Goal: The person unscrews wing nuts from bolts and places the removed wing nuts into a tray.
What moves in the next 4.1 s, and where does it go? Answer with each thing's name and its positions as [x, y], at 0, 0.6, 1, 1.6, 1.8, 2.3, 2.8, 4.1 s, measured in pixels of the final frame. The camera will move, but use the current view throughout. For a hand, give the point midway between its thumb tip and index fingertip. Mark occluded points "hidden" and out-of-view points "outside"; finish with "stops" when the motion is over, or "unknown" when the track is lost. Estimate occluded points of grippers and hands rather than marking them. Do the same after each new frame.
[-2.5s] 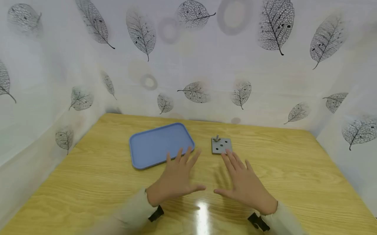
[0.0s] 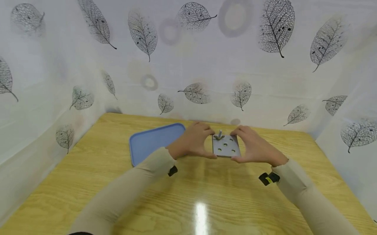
square metal plate with holes and a bolt: [226, 146] [227, 154] [230, 151] [233, 150] [232, 149] [230, 151] [227, 160] [222, 163]
metal wing nut: [219, 137] [217, 143] [219, 140] [219, 141] [217, 143] [218, 148] [218, 156] [214, 160]
left hand: [216, 146] [214, 155] [216, 154] [219, 155] [221, 158] [222, 160] [215, 154] [221, 168]
right hand: [230, 147] [233, 155] [231, 152] [232, 147] [234, 144] [229, 145] [224, 156] [218, 162]

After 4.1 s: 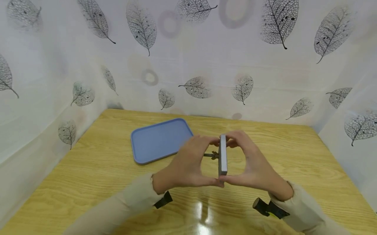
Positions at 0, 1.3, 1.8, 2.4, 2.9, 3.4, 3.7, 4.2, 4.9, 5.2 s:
square metal plate with holes and a bolt: [223, 159] [224, 166] [223, 164] [222, 168] [223, 168] [224, 166] [223, 168] [222, 168] [224, 166] [224, 166]
metal wing nut: [215, 155] [216, 162] [215, 160] [213, 163] [214, 162] [214, 162] [214, 164] [214, 163] stops
left hand: [222, 163] [224, 170] [219, 168] [215, 163] [215, 164] [215, 164] [215, 166] [218, 166] [216, 162] [213, 160]
right hand: [218, 157] [222, 166] [221, 165] [221, 170] [220, 169] [221, 165] [219, 169] [217, 169] [221, 166] [220, 168]

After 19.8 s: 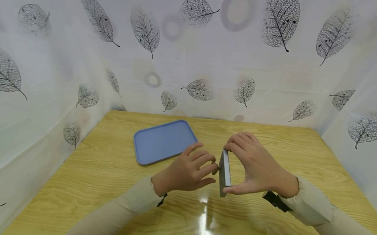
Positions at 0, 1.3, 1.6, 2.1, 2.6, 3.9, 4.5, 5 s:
left hand: [216, 173] [215, 168] [214, 168] [215, 169] [216, 172] [217, 173] [216, 164] [216, 172]

